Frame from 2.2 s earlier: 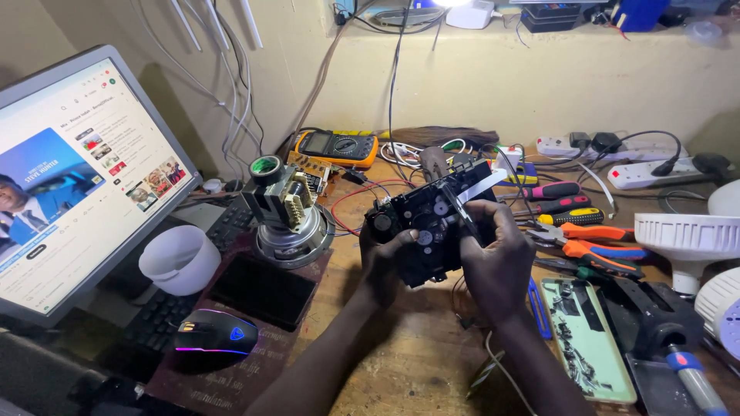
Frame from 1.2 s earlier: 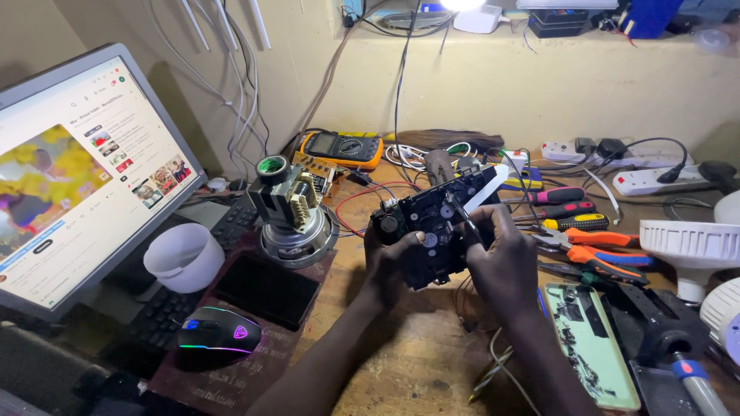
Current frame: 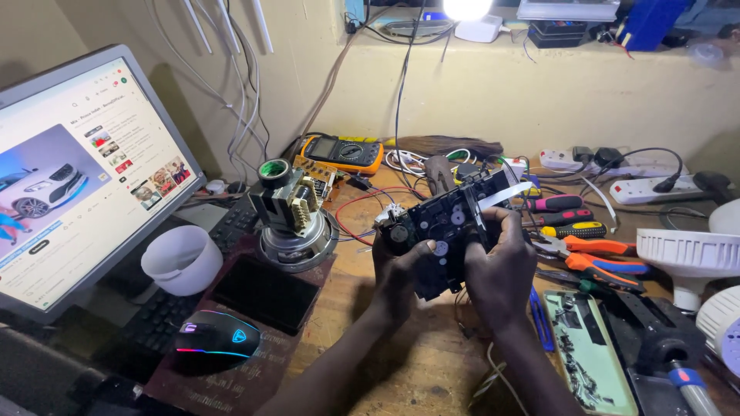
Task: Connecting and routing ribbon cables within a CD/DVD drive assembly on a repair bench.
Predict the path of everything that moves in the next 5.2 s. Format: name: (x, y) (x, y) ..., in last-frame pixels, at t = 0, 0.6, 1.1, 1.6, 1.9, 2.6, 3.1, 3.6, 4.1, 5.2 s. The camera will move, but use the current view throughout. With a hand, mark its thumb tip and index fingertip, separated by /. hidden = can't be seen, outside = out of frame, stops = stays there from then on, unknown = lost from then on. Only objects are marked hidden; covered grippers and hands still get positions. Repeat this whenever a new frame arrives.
black CD/DVD drive mechanism: (446, 236) (446, 235) (448, 237) (447, 237) (444, 231) (445, 225) stops
laser pickup with white ribbon cable: (480, 215) (482, 216) (482, 216) (481, 216) (477, 214) (481, 213) (493, 210) stops
left hand: (448, 242)/(421, 219) (436, 228)/(429, 228) (445, 242)/(418, 219) (451, 242)/(424, 217) (448, 239)/(422, 218) (435, 240)/(410, 221) (445, 238)/(415, 219) stops
right hand: (479, 239)/(482, 217) (481, 237)/(485, 218) (478, 238)/(489, 216) (485, 245)/(493, 214) (470, 230)/(493, 208) (475, 229)/(495, 205) (482, 223)/(506, 208) (479, 222)/(503, 211) (482, 223)/(504, 209) (474, 225)/(499, 206)

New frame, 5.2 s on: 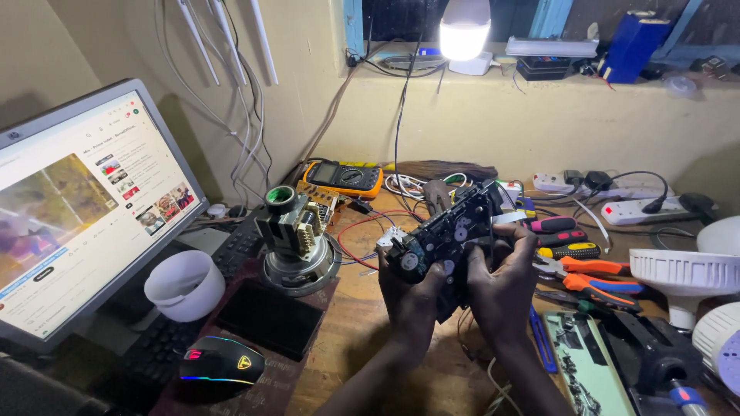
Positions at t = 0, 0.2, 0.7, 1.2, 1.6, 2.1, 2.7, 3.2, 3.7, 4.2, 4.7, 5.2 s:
black CD/DVD drive mechanism: (449, 245) (447, 246) (445, 245) (440, 246) (447, 245) (433, 246) (431, 245) (438, 260) (436, 259) (440, 249) (446, 248) (447, 246)
laser pickup with white ribbon cable: (493, 231) (491, 232) (487, 234) (481, 231) (494, 231) (514, 232) (501, 251) (488, 266) (487, 266) (475, 267) stops
left hand: (445, 261)/(414, 246) (439, 260)/(416, 244) (432, 259)/(414, 245) (428, 257)/(406, 245) (438, 259)/(411, 246) (442, 252)/(408, 247) (431, 252)/(403, 245) (438, 257)/(405, 250) (440, 259)/(408, 248) (422, 261)/(405, 247) (430, 265)/(403, 246) (438, 268)/(406, 245)
right hand: (475, 248)/(498, 230) (476, 247)/(502, 217) (472, 244)/(488, 220) (473, 245)/(481, 233) (477, 243)/(472, 252) (495, 238)/(490, 224) (481, 244)/(477, 232) (461, 258)/(466, 241) (463, 251)/(479, 223) (459, 253)/(470, 224) (459, 246)/(475, 224) (465, 256)/(489, 226)

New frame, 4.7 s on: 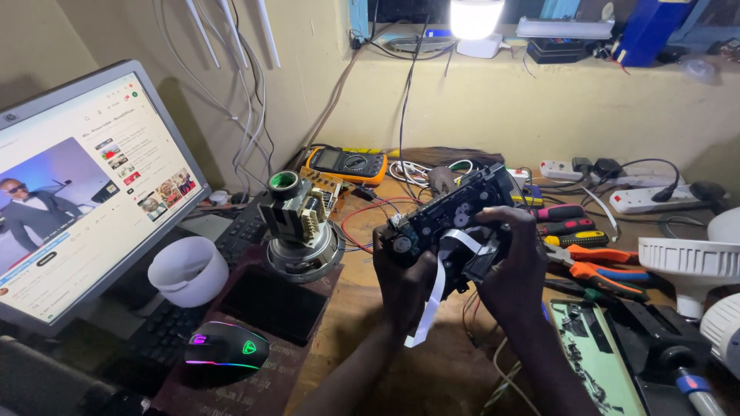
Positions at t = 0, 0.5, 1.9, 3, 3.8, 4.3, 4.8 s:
black CD/DVD drive mechanism: (451, 235) (453, 232) (444, 233) (400, 278) (416, 283) (415, 273) (415, 273)
laser pickup with white ribbon cable: (481, 254) (485, 255) (467, 251) (415, 264) (428, 274) stops
left hand: (435, 251)/(408, 232) (443, 255)/(411, 231) (421, 254)/(392, 232) (389, 260)/(353, 256) (388, 254)/(354, 240) (509, 243)/(519, 219) (498, 210)/(503, 210)
right hand: (465, 232)/(484, 209) (474, 241)/(498, 211) (452, 235)/(476, 205) (439, 264)/(429, 240) (503, 236)/(520, 254) (514, 235)/(520, 237) (523, 228)/(522, 229)

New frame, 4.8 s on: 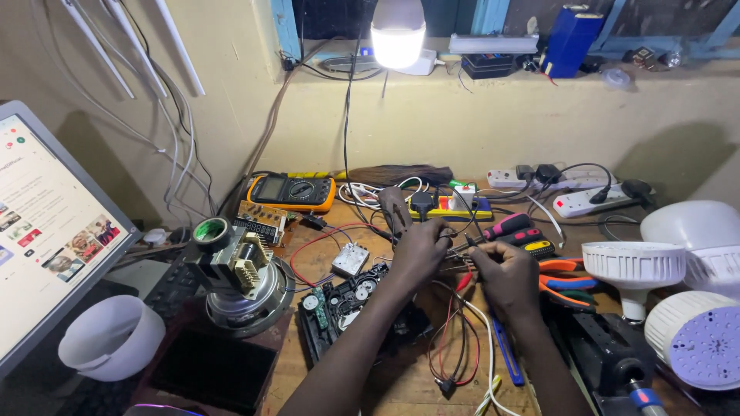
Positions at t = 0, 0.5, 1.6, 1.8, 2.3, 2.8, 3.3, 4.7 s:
left hand: (447, 234)/(452, 232) (429, 211)/(437, 213) (439, 265)/(433, 243) (452, 269)/(443, 254) (435, 265)/(435, 256) (444, 225)/(438, 211) (443, 223)/(438, 213) (453, 228)/(447, 228)
right hand: (474, 250)/(473, 250) (465, 257)/(473, 277) (483, 207)/(481, 200) (468, 187)/(467, 179) (469, 170)/(473, 171) (494, 196)/(481, 185) (469, 199)/(465, 189) (469, 200)/(465, 189)

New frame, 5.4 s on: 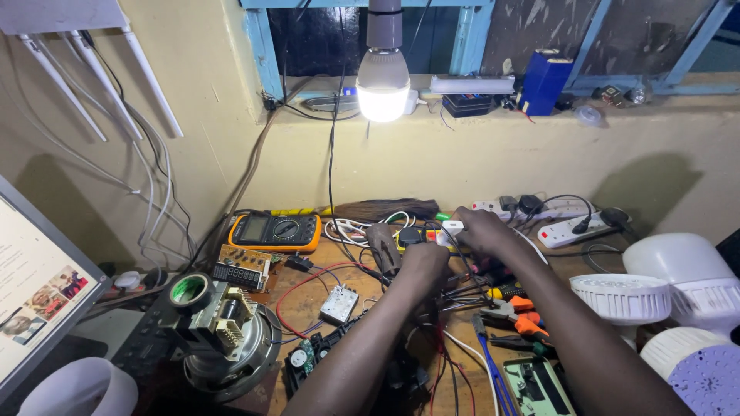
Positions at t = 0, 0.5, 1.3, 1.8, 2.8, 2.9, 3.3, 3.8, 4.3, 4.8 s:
black CD/DVD drive mechanism: (353, 365) (353, 365) (353, 365) (353, 365) (353, 365) (353, 365) (353, 365) (367, 394) (361, 394) (359, 393)
laser pickup with white ribbon cable: (376, 361) (376, 361) (376, 361) (376, 361) (376, 361) (376, 361) (376, 361) (376, 361) (370, 371) (370, 383)
white USB charger plug: (452, 230) (494, 206) outside outside hidden hidden hidden hidden hidden hidden
left hand: (446, 268)/(438, 266) (448, 273)/(442, 269) (495, 274)/(485, 287) (502, 280)/(495, 282) (431, 316)/(443, 297) (432, 325)/(437, 300) (408, 322)/(423, 312) (385, 345)/(383, 332) (369, 383)/(366, 361) (354, 375)/(341, 333)
right hand: (456, 235)/(455, 226) (494, 215)/(495, 200) outside outside (516, 273)/(501, 262) (486, 294)/(474, 283) (455, 341)/(448, 332) (419, 328)/(414, 327) (384, 355)/(379, 334) (377, 373)/(370, 351)

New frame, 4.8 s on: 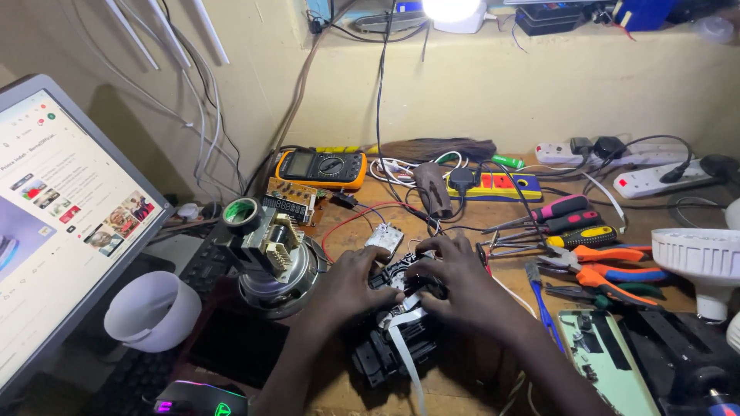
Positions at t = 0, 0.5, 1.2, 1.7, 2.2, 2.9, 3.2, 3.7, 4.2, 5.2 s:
black CD/DVD drive mechanism: (401, 318) (401, 316) (396, 309) (395, 308) (393, 307) (395, 306) (397, 306) (392, 306) (395, 314) (394, 305)
laser pickup with white ribbon cable: (412, 312) (418, 320) (413, 317) (414, 316) (412, 315) (412, 315) (415, 314) (433, 290) (434, 326) (410, 320)
left hand: (397, 300)/(385, 261) (405, 293)/(396, 252) (401, 283)/(390, 248) (398, 283)/(388, 249) (396, 282)/(386, 247) (396, 282)/(388, 247) (397, 281)/(393, 247) (386, 281)/(380, 245) (390, 279)/(389, 250) (395, 271)/(392, 253)
right hand: (420, 300)/(414, 279) (413, 310)/(421, 292) (412, 296)/(419, 293) (410, 288)/(414, 293) (407, 290)/(411, 296) (407, 290)/(410, 294) (407, 289)/(408, 293) (424, 262)/(420, 265) (423, 293)/(423, 301) (421, 313)/(423, 289)

